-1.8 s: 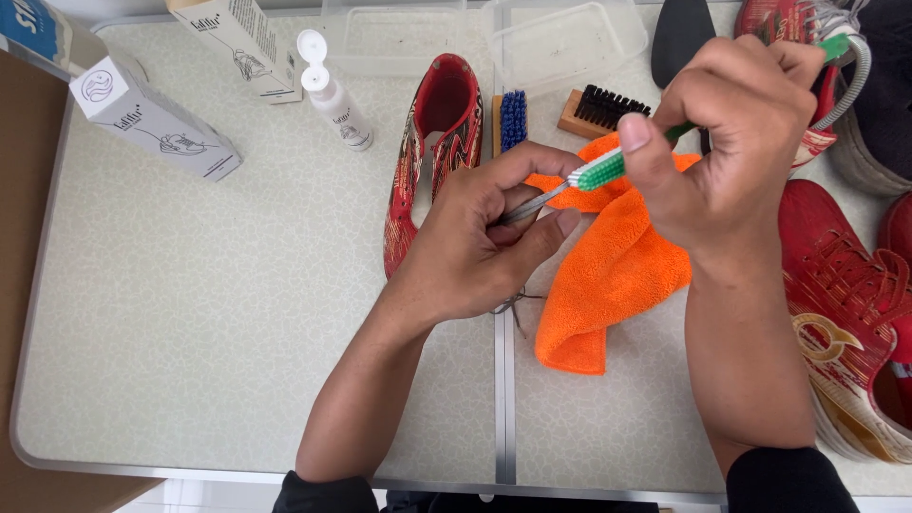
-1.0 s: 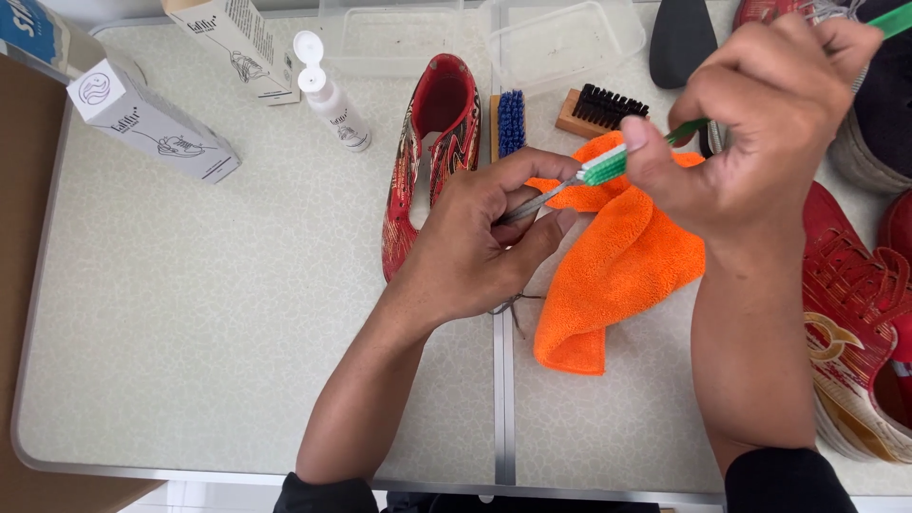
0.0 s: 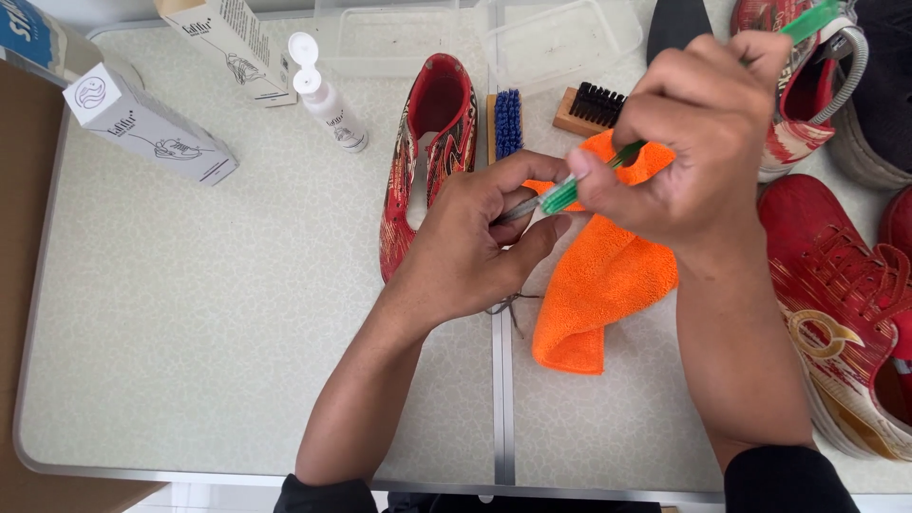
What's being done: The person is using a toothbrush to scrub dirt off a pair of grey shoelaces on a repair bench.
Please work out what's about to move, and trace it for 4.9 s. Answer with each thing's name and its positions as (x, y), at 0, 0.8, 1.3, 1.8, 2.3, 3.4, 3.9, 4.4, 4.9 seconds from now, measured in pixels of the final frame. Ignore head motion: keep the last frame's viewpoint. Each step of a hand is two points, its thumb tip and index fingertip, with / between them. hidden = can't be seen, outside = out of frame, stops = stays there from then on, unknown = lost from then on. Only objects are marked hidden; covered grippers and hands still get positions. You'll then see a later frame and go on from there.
green toothbrush: (631, 151) (638, 148) (614, 170) (601, 187) (548, 166) (670, 178) (672, 175) (684, 168) (639, 187)
grey shoelaces: (516, 212) (516, 212) (524, 218) (520, 232) (518, 282) (528, 207) stops
left hand: (570, 220)/(576, 192) (561, 216)/(581, 193) (578, 236)/(583, 203) (566, 266)/(568, 223) (468, 205)/(500, 165) (460, 178)/(594, 165) (452, 167)/(603, 159) (449, 161)/(604, 157) (444, 161)/(602, 160)
right hand: (569, 153)/(629, 164) (584, 138)/(629, 164) (610, 117)/(605, 184) (582, 135)/(582, 202) (587, 138)/(564, 211) (593, 216)/(663, 153) (601, 210)/(661, 143) (602, 182)/(687, 148) (573, 224)/(629, 168)

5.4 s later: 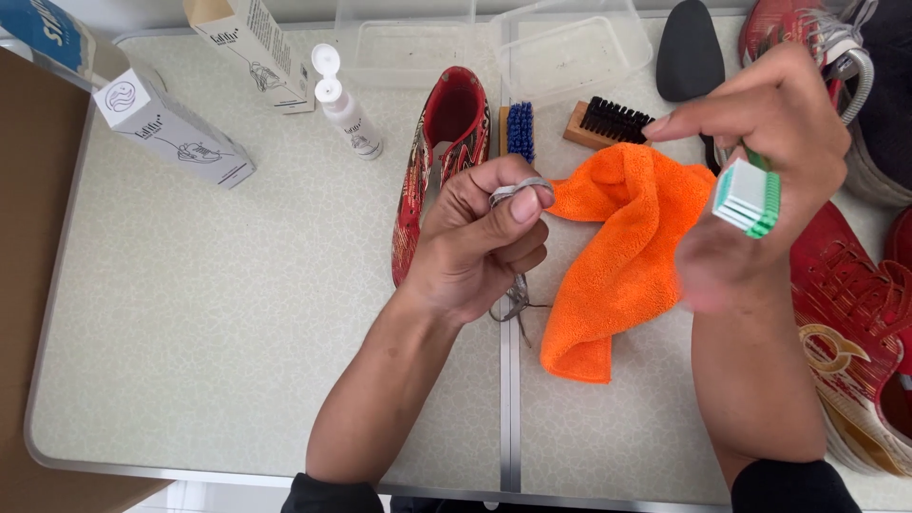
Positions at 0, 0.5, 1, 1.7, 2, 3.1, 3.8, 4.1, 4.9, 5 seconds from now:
green toothbrush: (757, 178) (716, 193) (707, 161) (631, 158) (593, 167) (660, 182) (651, 183) (622, 202) (617, 226) (619, 225)
grey shoelaces: (516, 289) (515, 279) (531, 216) (518, 265) (514, 252) (555, 246) (533, 247) (530, 243) (538, 254) (541, 245)
left hand: (532, 201)/(541, 207) (506, 151)/(586, 154) (581, 218)/(604, 156) (528, 183)/(526, 76) (508, 183)/(511, 74) (546, 175)/(578, 167) (498, 162)/(565, 134) (502, 160)/(531, 199) (501, 149)/(549, 107) (515, 155)/(559, 116)
right hand: (711, 299)/(657, 127) (590, 153)/(570, 157) (583, 158)/(619, 163) (579, 184)/(532, 186) (517, 237)/(521, 188) (571, 169)/(585, 220) (559, 176)/(574, 210) (543, 189)/(545, 224) (549, 202)/(547, 215) (558, 186)/(567, 211)

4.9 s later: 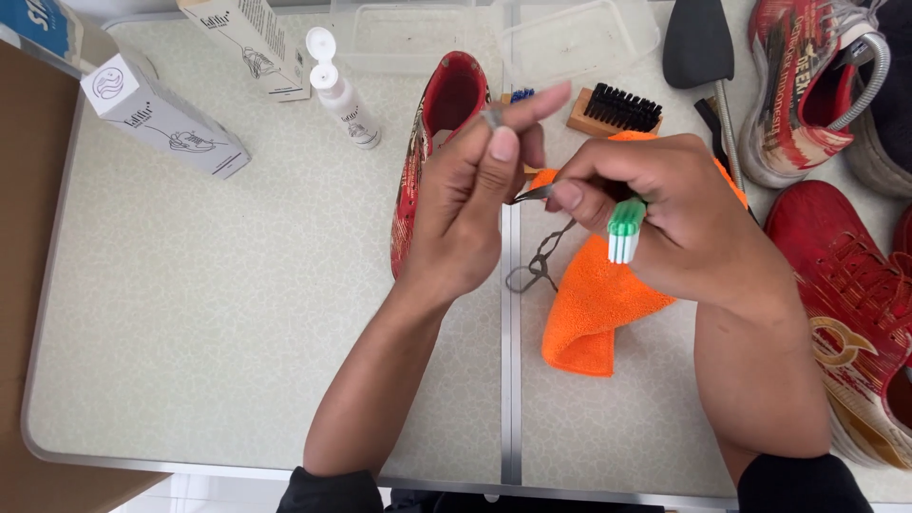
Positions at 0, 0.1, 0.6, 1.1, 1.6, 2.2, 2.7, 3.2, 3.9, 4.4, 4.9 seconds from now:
green toothbrush: (627, 217) (628, 215) (692, 169) (581, 153) (618, 125) (571, 132) (571, 139) (569, 147) (570, 135) (564, 147) (583, 129)
grey shoelaces: (544, 245) (547, 236) (562, 178) (534, 189) (527, 144) (522, 138) (540, 154) (497, 123) (543, 263) (516, 118) (533, 140)
left hand: (507, 136)/(557, 91) (520, 142)/(567, 101) (557, 173)/(601, 202) (502, 126)/(554, 95) (560, 172)/(578, 109) (534, 150)/(535, 167) (528, 158)/(565, 140) (487, 141)/(526, 78) (520, 143)/(563, 106) (501, 141)/(543, 84) (537, 148)/(536, 170)
right hand: (556, 191)/(553, 205) (565, 174)/(575, 200) (568, 144)/(588, 145) (540, 142)/(546, 160) (646, 99)/(635, 154) (592, 141)/(609, 178) (591, 148)/(611, 181) (589, 156)/(616, 193) (589, 140)/(617, 182) (583, 153)/(624, 192) (605, 134)/(641, 182)

